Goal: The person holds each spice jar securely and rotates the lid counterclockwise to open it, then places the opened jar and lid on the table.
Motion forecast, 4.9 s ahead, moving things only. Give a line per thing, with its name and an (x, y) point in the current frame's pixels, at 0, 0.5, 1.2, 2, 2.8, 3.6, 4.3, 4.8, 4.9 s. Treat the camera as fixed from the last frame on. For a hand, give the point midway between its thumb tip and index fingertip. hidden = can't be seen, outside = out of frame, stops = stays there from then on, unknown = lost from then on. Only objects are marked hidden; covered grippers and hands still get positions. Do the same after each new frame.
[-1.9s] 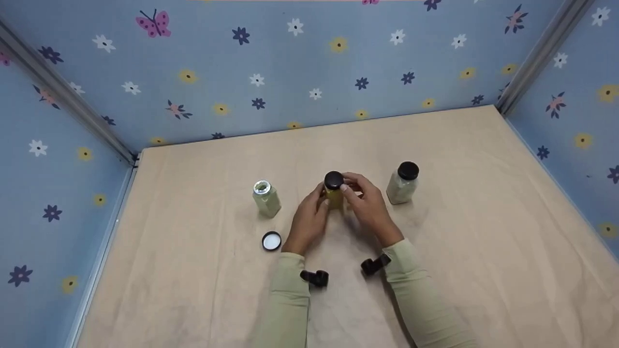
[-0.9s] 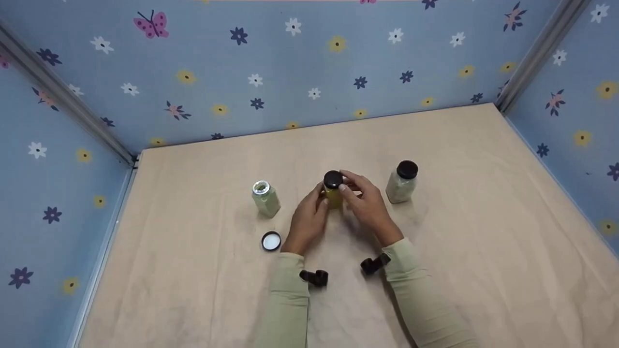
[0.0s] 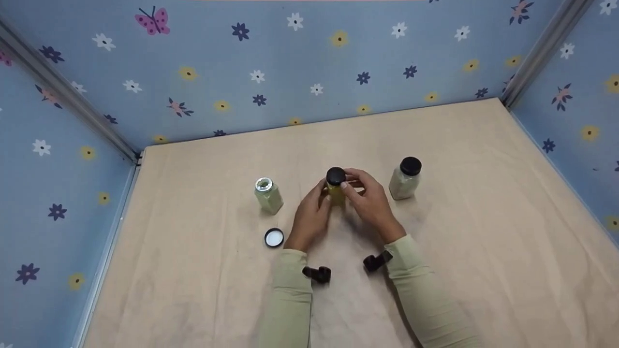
black lid of yellow spice jar: (336, 175) (336, 175) (336, 174) (336, 175) (336, 175) (336, 174) (347, 169) (356, 174) (357, 176)
right hand: (336, 173) (332, 173) (333, 172) (335, 172) (331, 171) (333, 169) (344, 165) (351, 170) (353, 173)

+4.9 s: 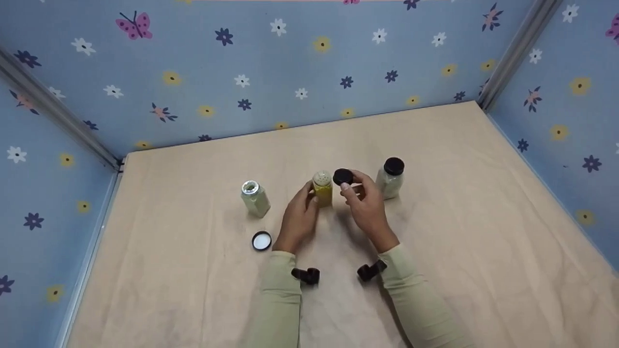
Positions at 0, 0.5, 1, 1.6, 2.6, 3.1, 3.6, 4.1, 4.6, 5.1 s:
black lid of yellow spice jar: (342, 177) (342, 189) (343, 200) (345, 207) (342, 217) (340, 216) (338, 217) (338, 216) (336, 219) (334, 224)
right hand: (338, 174) (337, 186) (336, 197) (338, 202) (334, 213) (331, 213) (327, 214) (329, 212) (326, 215) (324, 219)

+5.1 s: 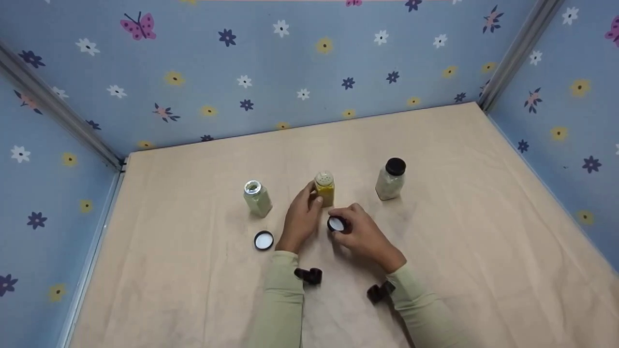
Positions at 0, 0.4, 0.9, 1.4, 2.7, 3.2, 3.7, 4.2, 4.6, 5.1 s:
right hand: (326, 219) (325, 222) (326, 226) (326, 226) (340, 213) (353, 209) (368, 201) (382, 193) (391, 185) (390, 178)

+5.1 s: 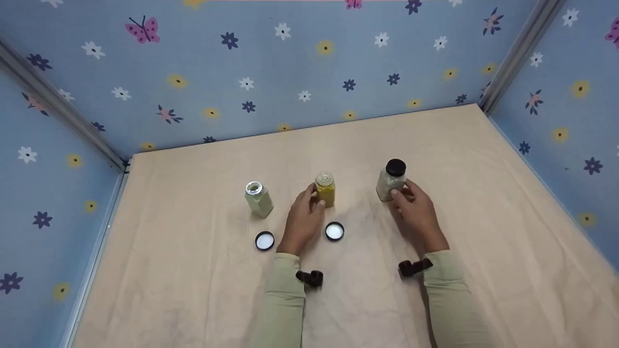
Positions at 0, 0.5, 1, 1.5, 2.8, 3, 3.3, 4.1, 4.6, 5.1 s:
left hand: (312, 186) (311, 195) (324, 202) (341, 201) (371, 187) (374, 181) (377, 176) (381, 162) stops

